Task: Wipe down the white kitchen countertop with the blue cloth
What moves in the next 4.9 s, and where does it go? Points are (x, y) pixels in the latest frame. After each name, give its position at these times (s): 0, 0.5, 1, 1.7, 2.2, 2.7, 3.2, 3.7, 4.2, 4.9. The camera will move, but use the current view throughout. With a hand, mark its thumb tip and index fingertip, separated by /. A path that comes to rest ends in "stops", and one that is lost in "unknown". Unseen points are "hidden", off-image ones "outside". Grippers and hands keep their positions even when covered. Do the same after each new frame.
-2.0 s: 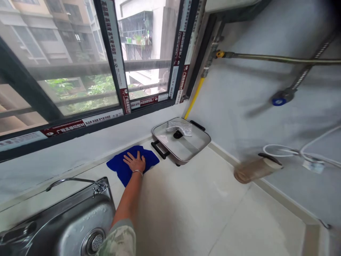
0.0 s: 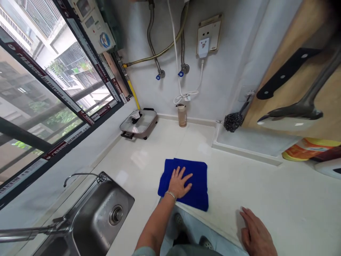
blue cloth: (184, 183) (141, 185) (140, 216) (159, 155) (188, 146) (225, 187) (239, 199) outside (260, 221) (191, 187)
left hand: (190, 186)/(191, 174) (146, 181)/(142, 173) (146, 223)/(146, 208) (166, 152)/(161, 146) (197, 147)/(194, 139) (244, 204)/(247, 187) (200, 177)/(202, 170) (154, 179)/(147, 173) (155, 180)/(147, 174) (156, 188)/(149, 178)
right hand: (243, 228)/(240, 212) (244, 230)/(242, 213) (243, 229)/(240, 212) (242, 223)/(239, 207) (247, 222)/(239, 204) (261, 229)/(257, 215) (231, 190)/(232, 178) (328, 249)/(332, 232) unknown

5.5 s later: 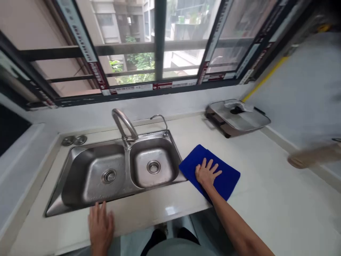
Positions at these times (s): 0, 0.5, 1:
blue cloth: (209, 173) (199, 192) (170, 210)
left hand: (111, 213)/(107, 201) (100, 220)/(90, 216) (96, 227)/(90, 219)
right hand: (200, 166)/(206, 159) (186, 192)/(186, 179) (159, 217)/(154, 201)

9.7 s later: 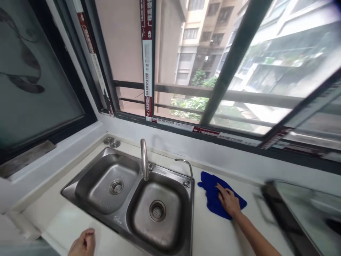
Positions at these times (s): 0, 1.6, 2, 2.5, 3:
blue cloth: (220, 195) outside outside outside outside
left hand: (89, 233)/(93, 233) (90, 219)/(91, 206) (89, 220)/(90, 208) (124, 230)/(127, 221) (123, 230)/(127, 221)
right hand: (220, 193)/(216, 187) outside outside unknown

